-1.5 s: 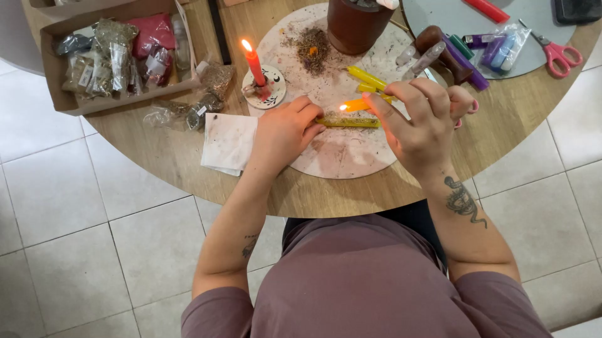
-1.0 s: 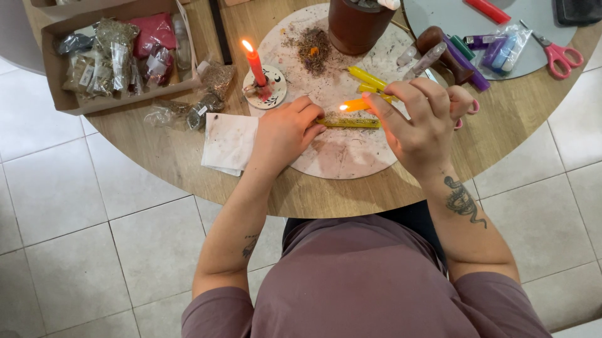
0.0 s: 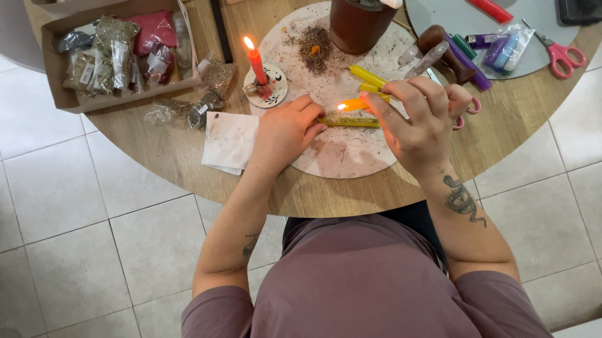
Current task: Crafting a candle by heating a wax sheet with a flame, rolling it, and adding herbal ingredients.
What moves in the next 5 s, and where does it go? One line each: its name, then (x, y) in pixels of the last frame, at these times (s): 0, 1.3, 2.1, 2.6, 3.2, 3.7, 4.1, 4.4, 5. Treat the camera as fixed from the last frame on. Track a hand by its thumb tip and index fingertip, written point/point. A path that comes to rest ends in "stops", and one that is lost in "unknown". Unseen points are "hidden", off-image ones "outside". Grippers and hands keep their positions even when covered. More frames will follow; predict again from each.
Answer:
short yellow candle: (357, 104) (353, 104) (350, 102) (349, 102) (348, 103) stops

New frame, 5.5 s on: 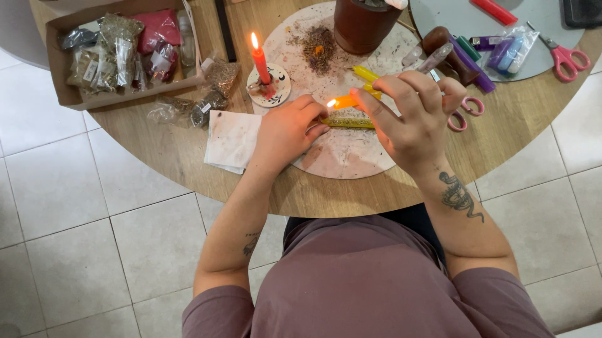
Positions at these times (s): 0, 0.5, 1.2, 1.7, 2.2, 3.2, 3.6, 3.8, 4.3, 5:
short yellow candle: (347, 101) (347, 102) (362, 102) (361, 102) (378, 103) (392, 103) (420, 115) (443, 165) (436, 96) (427, 99)
right hand: (358, 92)/(363, 94) (359, 92)/(361, 92) (377, 91)/(371, 92) (376, 89)/(372, 93) (391, 90)/(390, 95) (398, 93)/(403, 91) (414, 124)/(426, 104) (444, 169)/(441, 144) (435, 100)/(443, 90) (428, 108)/(434, 96)

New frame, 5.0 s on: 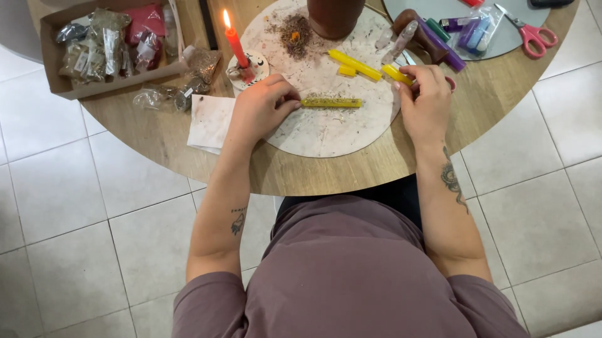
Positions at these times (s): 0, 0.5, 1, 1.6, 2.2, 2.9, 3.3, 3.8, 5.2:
small gold spoon: outside outside outside outside outside outside outside (331, 72) (334, 79)
left hand: (299, 105)/(295, 99) (298, 104)/(295, 97) (300, 103)/(296, 97) (300, 99)/(298, 91) (297, 92)/(291, 90) (298, 93)/(293, 88) (298, 91)/(299, 83) (297, 94)/(295, 87) (299, 92)/(295, 87)
right hand: (399, 83)/(402, 70) (370, 95)/(372, 89) (361, 103)/(363, 95) (372, 35)/(380, 8) outside outside outside (342, 71)/(334, 62) (350, 79)/(336, 74)

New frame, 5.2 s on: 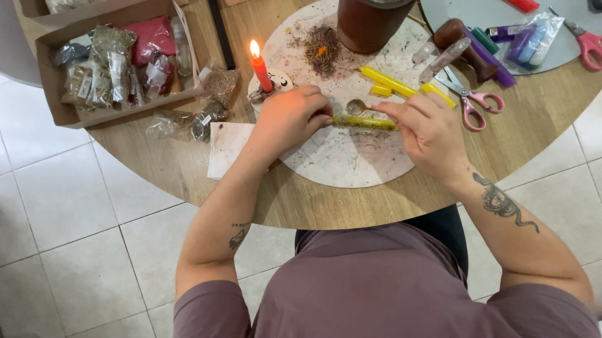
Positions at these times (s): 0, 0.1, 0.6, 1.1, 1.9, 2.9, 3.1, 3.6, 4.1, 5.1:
small gold spoon: (373, 109) (374, 108) (378, 110) (382, 112) (390, 114) (384, 9) outside outside (416, 76) (424, 114)
right hand: (394, 112)/(378, 106) (397, 111)/(379, 101) (399, 116)/(384, 106) (401, 117)/(388, 111) (409, 121)/(398, 108) outside outside outside (438, 82)/(422, 73) (436, 117)/(431, 108)

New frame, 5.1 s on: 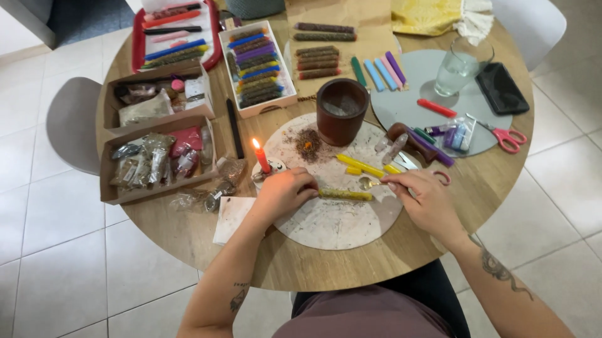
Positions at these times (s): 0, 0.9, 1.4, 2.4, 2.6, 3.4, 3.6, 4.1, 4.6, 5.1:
small gold spoon: (379, 183) (388, 183) (383, 186) (374, 185) (373, 184) (371, 186) (369, 185) (365, 186) (378, 187) (379, 187)
right hand: (389, 185)/(384, 179) (400, 185)/(391, 180) (395, 186)/(386, 183) (385, 185)/(375, 181) (386, 184)/(376, 181) (384, 186)/(374, 183) (382, 186)/(371, 180) (379, 186)/(371, 184) (392, 187)/(382, 186) (392, 188)/(382, 183)

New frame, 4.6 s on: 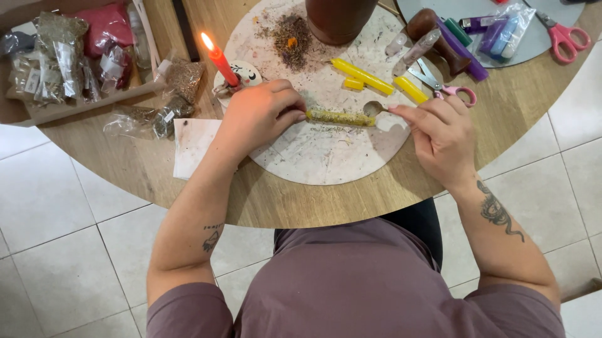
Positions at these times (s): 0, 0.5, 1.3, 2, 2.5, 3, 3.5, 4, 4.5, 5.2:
small gold spoon: (388, 111) (389, 112) (367, 110) (369, 86) (371, 86) (374, 86) (376, 87) (365, 107) (355, 108) (347, 108)
right hand: (408, 112)/(394, 109) (407, 113)/(395, 105) (385, 111)/(375, 104) (397, 84)/(385, 77) unknown

